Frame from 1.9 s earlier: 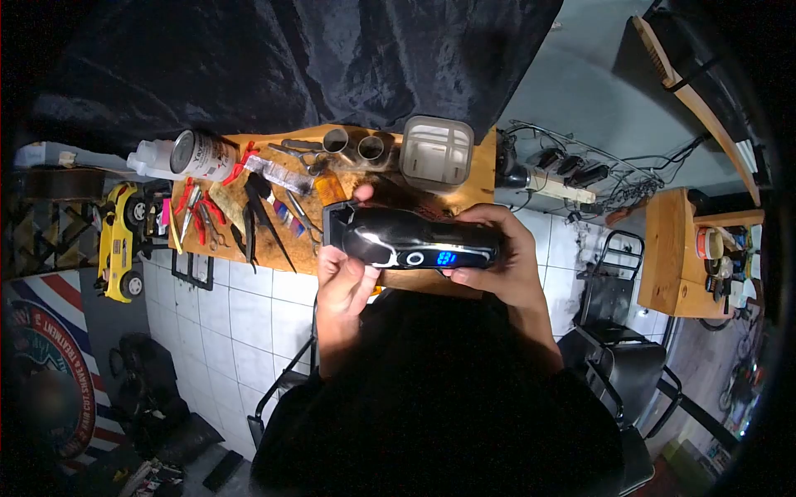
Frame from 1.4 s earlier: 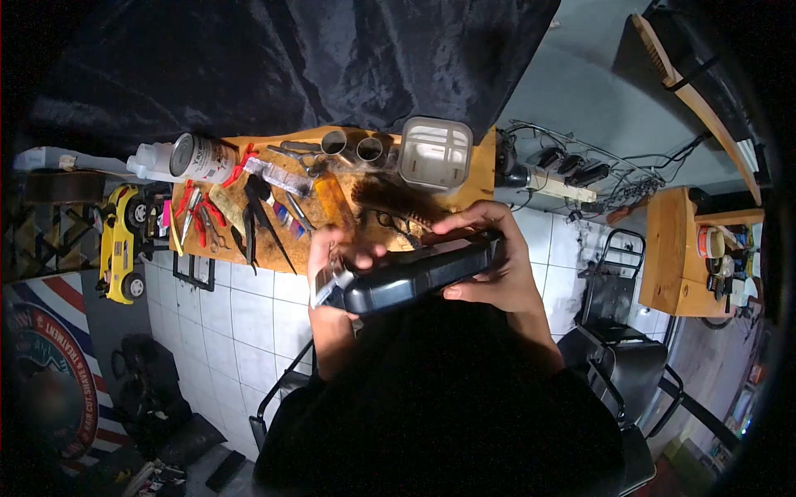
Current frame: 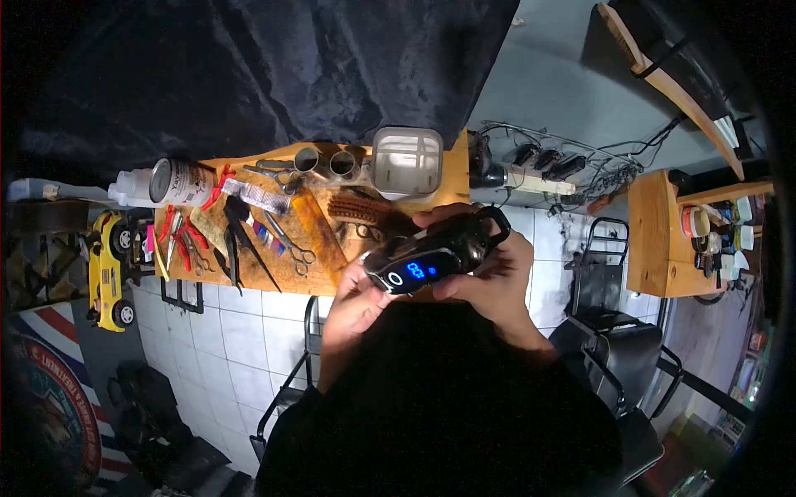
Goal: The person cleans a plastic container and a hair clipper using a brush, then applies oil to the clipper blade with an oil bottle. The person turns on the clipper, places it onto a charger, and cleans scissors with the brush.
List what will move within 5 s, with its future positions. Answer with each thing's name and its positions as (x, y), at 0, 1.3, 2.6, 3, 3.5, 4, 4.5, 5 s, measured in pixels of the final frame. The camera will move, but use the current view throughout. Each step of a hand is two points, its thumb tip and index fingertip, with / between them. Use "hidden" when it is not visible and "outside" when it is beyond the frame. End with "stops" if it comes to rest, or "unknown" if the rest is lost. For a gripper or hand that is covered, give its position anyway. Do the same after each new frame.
black cordless hair clipper: (429, 253) (493, 242) (389, 230) (357, 269) (422, 323) (400, 261) (398, 250) (402, 253)
left hand: (375, 291)/(386, 245) (417, 294)/(472, 282) (328, 232)/(354, 210) (274, 268)/(324, 232) (379, 367)/(412, 315) (400, 269)/(381, 224) (395, 247)/(385, 218) (396, 249)/(389, 224)
right hand: (425, 301)/(436, 219) (480, 183)/(459, 198) (426, 282)/(454, 236) (393, 319)/(397, 276) (391, 278)/(385, 243) (406, 291)/(398, 236) (405, 278)/(394, 229) (407, 280)/(398, 234)

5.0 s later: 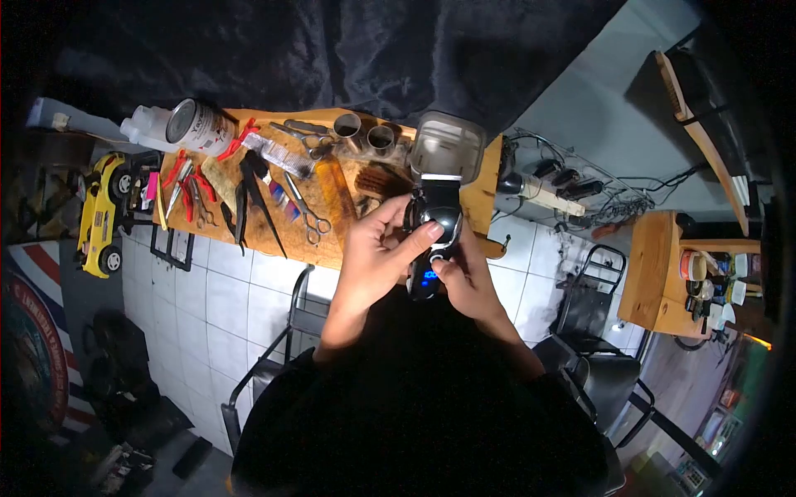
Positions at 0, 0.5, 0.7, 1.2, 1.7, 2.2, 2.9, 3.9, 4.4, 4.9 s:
black cordless hair clipper: (433, 236) (469, 242) (526, 256) (597, 273) (606, 210) (599, 202) (596, 191) stops
wooden brush with brown bristles: (383, 183) (383, 183) (383, 183) (383, 183) (383, 183) (383, 183) (383, 183) (404, 195) stops
left hand: (435, 230)/(428, 205) (441, 241)/(439, 216) (506, 277)/(506, 244) (572, 301)/(577, 265) (623, 289)/(631, 265) (626, 286)/(630, 266) (619, 277)/(624, 255) (390, 246)/(384, 233) (369, 242)/(364, 230) (373, 246)/(368, 233)
right hand: (435, 264)/(435, 216) (504, 278)/(517, 238) (572, 264)/(570, 248) (600, 264)/(599, 263) (598, 215)/(613, 212) (591, 207)/(605, 202) (605, 212)/(622, 211) (450, 236)/(457, 213) (447, 240)/(455, 224) (418, 239)/(442, 216)

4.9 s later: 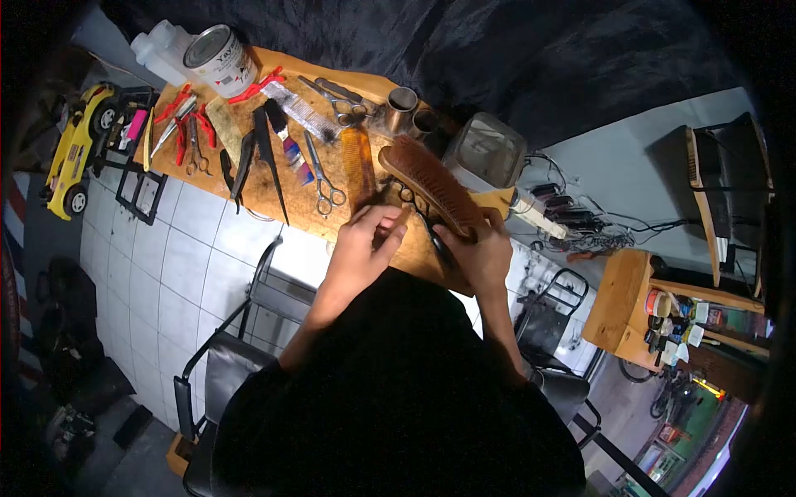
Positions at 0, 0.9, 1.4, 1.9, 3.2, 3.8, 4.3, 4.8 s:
wooden brush with brown bristles: (432, 186) (412, 199) (377, 204) (401, 158) (350, 171) (433, 183) (349, 207) (263, 221)
black barber scissors: hidden (432, 177) (399, 170) (355, 185) (317, 210) (366, 225) (353, 185) (308, 171)
left hand: (400, 229)/(397, 215) (411, 231)/(406, 216) (406, 222)/(411, 208) (362, 198)/(378, 193) (311, 222)/(323, 202) (361, 231)/(381, 219) (338, 200)/(354, 195) (286, 190)/(305, 170)
right hand: (441, 231)/(467, 213) (445, 231)/(465, 200) (423, 230)/(445, 196) (426, 216)/(452, 165) (371, 223)/(388, 191) (424, 246)/(452, 219) (376, 257)/(385, 226) (290, 261)/(303, 219)

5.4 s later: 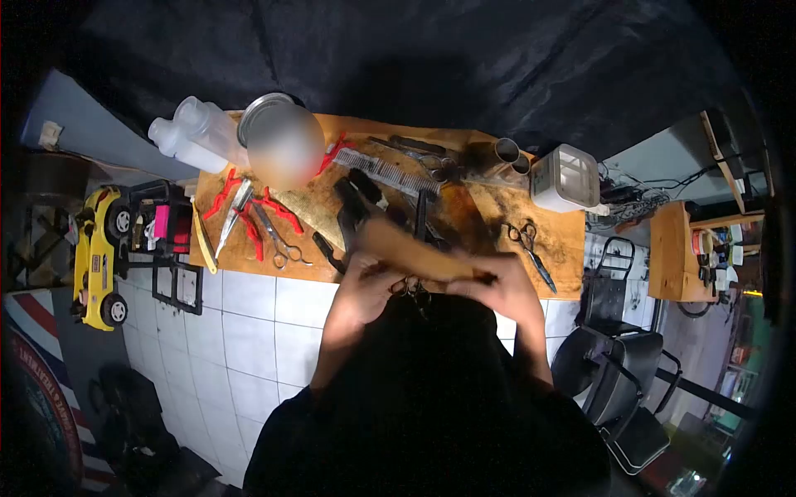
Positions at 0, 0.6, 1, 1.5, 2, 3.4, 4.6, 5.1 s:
wooden brush with brown bristles: (418, 253) (439, 215) (417, 291) (495, 203) (469, 194) (486, 166) (532, 164) (456, 233)
black barber scissors: (419, 230) (418, 259) (414, 227) (411, 222) (433, 251) (437, 234) (457, 253) (409, 260)
left hand: (408, 266)/(420, 243) (412, 265)/(421, 242) (410, 244)/(414, 216) (416, 242)/(418, 213) (430, 261)/(440, 243) (425, 242)/(439, 220) (435, 271)/(458, 254) (401, 256)/(417, 232)
right hand: (453, 292)/(455, 255) (471, 260)/(479, 242) (459, 313)/(453, 275) (488, 235)/(488, 227) (481, 242)/(495, 223) (488, 216)/(501, 199) (492, 214)/(500, 194) (481, 271)/(494, 232)

